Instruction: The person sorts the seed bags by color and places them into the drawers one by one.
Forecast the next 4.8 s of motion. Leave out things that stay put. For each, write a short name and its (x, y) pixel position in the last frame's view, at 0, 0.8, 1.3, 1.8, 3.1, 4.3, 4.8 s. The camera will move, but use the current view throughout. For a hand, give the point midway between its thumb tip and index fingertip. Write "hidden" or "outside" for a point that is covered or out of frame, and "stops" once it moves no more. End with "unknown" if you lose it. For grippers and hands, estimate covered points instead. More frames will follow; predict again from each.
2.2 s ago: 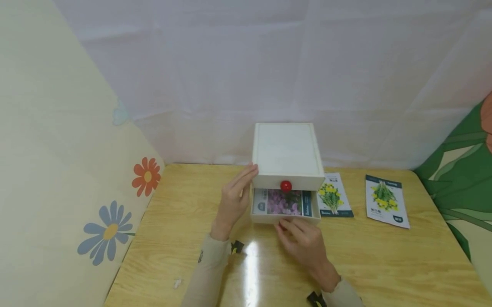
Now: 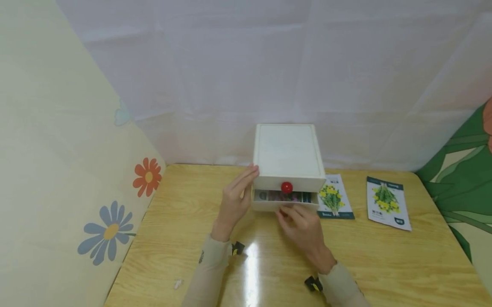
right hand: (281, 214) (281, 207) (281, 204) (282, 202) (284, 211) stops

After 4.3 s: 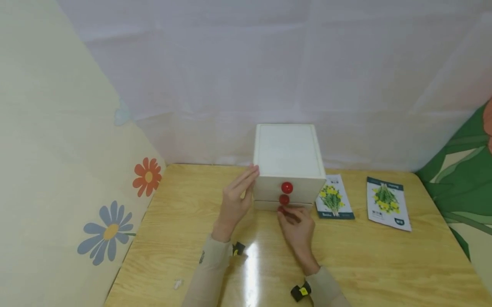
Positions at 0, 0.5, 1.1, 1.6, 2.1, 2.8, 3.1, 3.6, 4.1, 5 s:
white drawer with red knob: (283, 206) (283, 207) (283, 210) (284, 212) (283, 214) (284, 216) (285, 218) (285, 222) (285, 224) (283, 228)
right hand: (284, 213) (284, 214) (284, 218) (284, 224) (283, 228) (285, 232) (286, 237) (286, 244) (287, 252) (284, 263)

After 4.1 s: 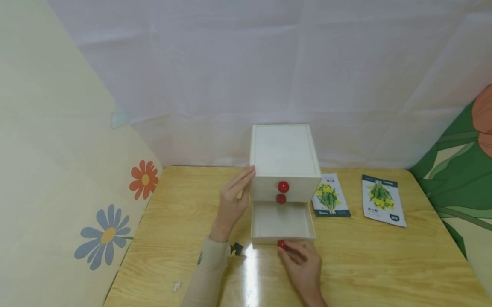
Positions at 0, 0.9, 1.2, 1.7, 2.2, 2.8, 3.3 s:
left hand: (254, 178) (254, 178) (254, 178) (261, 184) (303, 216) (344, 224) (364, 223)
right hand: (284, 251) (282, 261) (282, 263) (305, 258) (332, 235) (368, 210) (385, 197)

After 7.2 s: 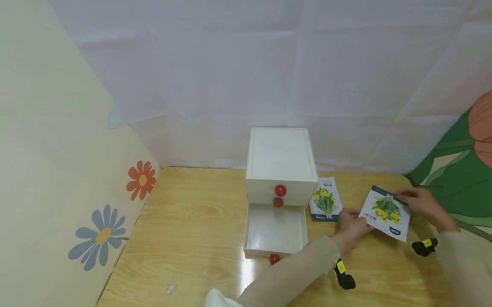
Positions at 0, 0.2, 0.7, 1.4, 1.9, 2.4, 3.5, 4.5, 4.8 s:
yellow flower seed packet: (386, 212) (387, 214) (388, 220) (386, 228) (381, 236) (368, 241) (347, 238) (315, 241) (305, 239)
left hand: (368, 222) (368, 222) (364, 223) (356, 224) (348, 228) (334, 230) (314, 242) (284, 242) (275, 240)
right hand: (407, 195) (409, 195) (412, 203) (411, 211) unknown

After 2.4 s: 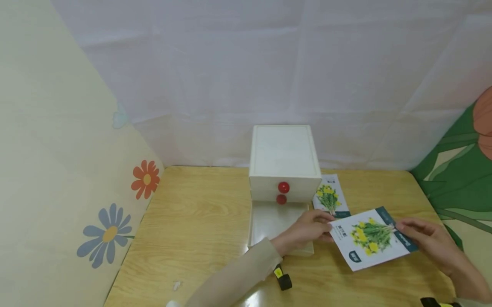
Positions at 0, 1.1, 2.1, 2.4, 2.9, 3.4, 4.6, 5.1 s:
yellow flower seed packet: (371, 237) (350, 234) (319, 237) (309, 235) (295, 234) (286, 232) (281, 218) (281, 214)
left hand: (338, 226) (318, 238) (288, 238) (279, 237) (266, 236) (258, 234) (254, 228) (255, 225)

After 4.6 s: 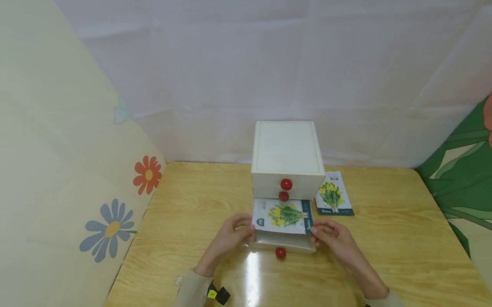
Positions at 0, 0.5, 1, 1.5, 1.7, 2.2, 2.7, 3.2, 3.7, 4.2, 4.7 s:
left hand: (256, 226) (257, 222) (258, 217) (257, 213) (258, 212) (259, 213) (258, 213) (259, 214) (274, 219) (297, 227) (319, 239)
right hand: (315, 229) (315, 223) (314, 222) (314, 219) (314, 218) (313, 217) (313, 217) (314, 218) (323, 210) (332, 203) (336, 194)

